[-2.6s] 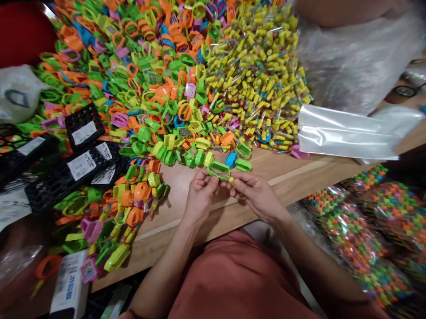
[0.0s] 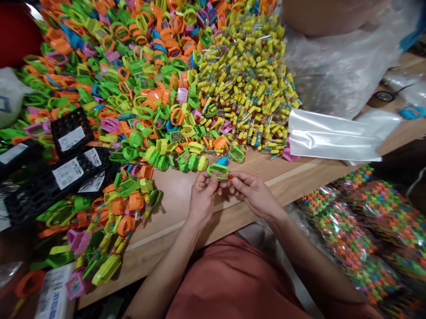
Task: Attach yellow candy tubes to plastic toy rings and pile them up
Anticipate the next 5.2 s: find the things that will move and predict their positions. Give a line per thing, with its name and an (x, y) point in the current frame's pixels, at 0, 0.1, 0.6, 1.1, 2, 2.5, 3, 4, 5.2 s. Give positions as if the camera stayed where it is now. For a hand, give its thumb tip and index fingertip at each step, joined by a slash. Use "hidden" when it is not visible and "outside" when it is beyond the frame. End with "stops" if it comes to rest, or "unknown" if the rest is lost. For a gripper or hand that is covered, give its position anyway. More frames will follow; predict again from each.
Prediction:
green toy ring: (218, 172) (217, 172) (222, 176) (153, 170) hidden hidden hidden hidden hidden
blue toy ring: (222, 161) (222, 161) (222, 161) (222, 161) (218, 167) (220, 172) (216, 175) (151, 169) (151, 169)
green toy ring: (236, 155) (236, 155) (236, 155) (236, 155) (236, 155) (236, 155) (236, 155) (231, 162) (209, 176)
yellow candy tube: (230, 178) (229, 180) (226, 187) hidden hidden hidden hidden hidden hidden
yellow candy tube: hidden hidden hidden (269, 152) (232, 175) (228, 183) (227, 187) hidden hidden
yellow candy tube: hidden hidden hidden hidden hidden hidden hidden (247, 170) (219, 181)
left hand: (221, 176)/(215, 178) (220, 176)/(214, 179) (225, 180)/(221, 181) (146, 168)/(136, 164) (222, 171)/(214, 172) (224, 176)/(220, 176) (220, 180)/(214, 181) (234, 170)/(238, 168) (211, 186)/(218, 183)
right hand: (231, 181)/(225, 176) (229, 184)/(223, 178) (231, 185)/(225, 188) (270, 153)/(268, 150) (233, 179)/(227, 175) (234, 184)/(227, 180) (232, 184)/(228, 183) (245, 171)/(241, 167) (218, 184)/(213, 182)

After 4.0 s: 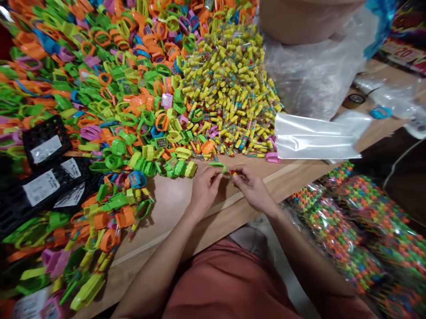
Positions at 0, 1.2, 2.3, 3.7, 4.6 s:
green toy ring: (218, 167) (195, 183) (126, 192) stops
orange toy ring: (208, 147) (208, 147) (199, 159) (200, 183) (128, 225)
yellow candy tube: (234, 175) (206, 186) hidden hidden hidden
yellow candy tube: hidden hidden (216, 171) (201, 194) hidden
left hand: (221, 174)/(225, 173) (198, 193)/(205, 189) (202, 164)/(197, 160) (200, 190)/(197, 189) (187, 171)/(191, 169)
right hand: (232, 176)/(229, 172) (206, 190)/(201, 188) (216, 173)/(213, 172) (200, 197)/(200, 190) (206, 185)/(197, 188)

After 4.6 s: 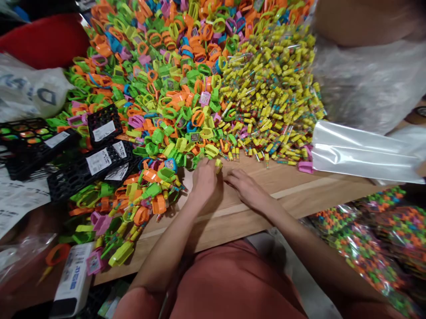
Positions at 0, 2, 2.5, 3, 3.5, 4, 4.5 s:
yellow toy ring: (218, 165) (133, 179) stops
green toy ring: (209, 163) (209, 163) (210, 163) (219, 172) (220, 176) (223, 179) hidden
yellow candy tube: hidden (265, 162) (251, 167) (230, 181) (228, 187) (230, 192) hidden
right hand: (231, 182)/(222, 184) (264, 159)/(262, 158) (249, 172)/(246, 163) (230, 183)/(224, 182) (231, 188)/(225, 183) (230, 186)/(226, 188) (254, 155)/(250, 153)

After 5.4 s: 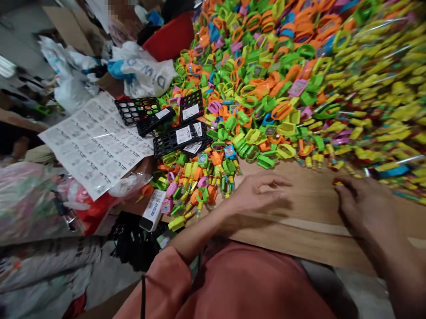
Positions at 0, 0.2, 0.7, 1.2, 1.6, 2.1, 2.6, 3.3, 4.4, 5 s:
green toy ring: (266, 161) (266, 161) (266, 161) (266, 161) (266, 161) (277, 158) (301, 190) (293, 185) hidden hidden
green toy ring: hidden hidden hidden hidden hidden (330, 186) (330, 186) (330, 186) (325, 189) (307, 182)
yellow candy tube: (339, 184) (338, 185) (318, 186) (311, 192) (314, 190) (315, 195) (314, 196) (308, 200) hidden hidden
yellow candy tube: hidden hidden hidden hidden hidden hidden hidden hidden (346, 183) (328, 191)
bunch of toy rings with candy tubes: (193, 184) (193, 184) (194, 183) (197, 176) (193, 174) stops
left hand: (285, 189)/(287, 186) (229, 170)/(240, 169) (199, 211)/(180, 192) (197, 195)/(190, 175) (259, 166)/(255, 173) (277, 167)/(277, 167) (303, 198)/(303, 190) (285, 195)/(302, 196) (324, 186)/(324, 189) (306, 191)/(311, 187)
right hand: (337, 186)/(335, 180) (336, 188)/(331, 180) (317, 189)/(312, 181) (311, 193)/(304, 187) (312, 191)/(306, 183) (312, 194)/(304, 188) (309, 195)/(304, 189) (303, 204)/(300, 193) (364, 193)/(344, 180) (324, 193)/(323, 188)

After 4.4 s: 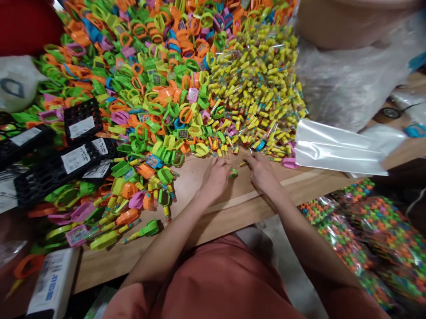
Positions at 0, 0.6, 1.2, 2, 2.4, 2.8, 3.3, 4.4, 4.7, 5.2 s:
green toy ring: (233, 173) (219, 172) (217, 172) (202, 169) (178, 157) hidden hidden hidden hidden hidden
orange toy ring: hidden hidden hidden hidden hidden (198, 138) (211, 153) (216, 173) (215, 174) (142, 159)
yellow toy ring: hidden hidden hidden hidden hidden (207, 154) (218, 165) stops
yellow toy ring: hidden hidden hidden hidden hidden hidden (226, 154) (231, 162) stops
yellow candy tube: (244, 163) (230, 175) (227, 181) (219, 180) hidden hidden hidden hidden hidden hidden
yellow candy tube: hidden hidden hidden hidden hidden (253, 169) (242, 169) (228, 181) (229, 181) hidden
left hand: (231, 171)/(233, 173) (220, 180)/(222, 176) (216, 182)/(225, 177) (197, 180)/(208, 176) (168, 154)/(171, 147) (198, 157)/(201, 146) (210, 161)/(210, 163) (216, 183)/(225, 180) (218, 184)/(227, 182) (179, 164)/(180, 157)
right hand: (253, 166)/(243, 161) (228, 178)/(228, 174) (226, 183)/(219, 177) (231, 177)/(228, 172) (265, 162)/(265, 161) (250, 169)/(252, 169) (240, 172)/(237, 165) (225, 185)/(222, 177) (224, 184)/(220, 180) (268, 150)/(270, 142)

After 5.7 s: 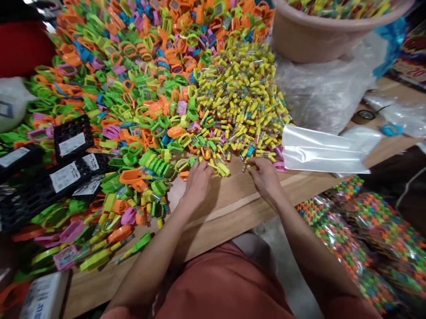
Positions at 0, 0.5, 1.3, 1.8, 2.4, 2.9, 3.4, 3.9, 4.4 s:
yellow toy ring: (212, 167) (211, 177) (205, 182) (212, 185) (109, 178) hidden hidden hidden hidden
orange toy ring: (184, 175) (184, 175) (184, 175) (184, 175) (184, 175) (190, 177) (195, 183) (195, 185) (196, 186)
yellow candy tube: (248, 165) (230, 178) (216, 188) (215, 195) hidden hidden hidden hidden hidden
yellow candy tube: hidden hidden hidden hidden (256, 173) (244, 174) (205, 187) (205, 192) (206, 194)
left hand: (210, 174)/(214, 177) (214, 181)/(210, 180) (206, 187)/(202, 187) (213, 188)/(211, 190) (123, 172)/(111, 169) (192, 182)/(194, 182) (200, 192)/(206, 187) (201, 193)/(208, 190) (197, 196)/(206, 193)
right hand: (250, 168)/(245, 163) (231, 180)/(226, 174) (215, 193)/(212, 186) (215, 195)/(216, 192) (257, 172)/(254, 170) (243, 178)/(242, 175) (203, 191)/(200, 187) (204, 194)/(200, 188) (205, 195)/(201, 193)

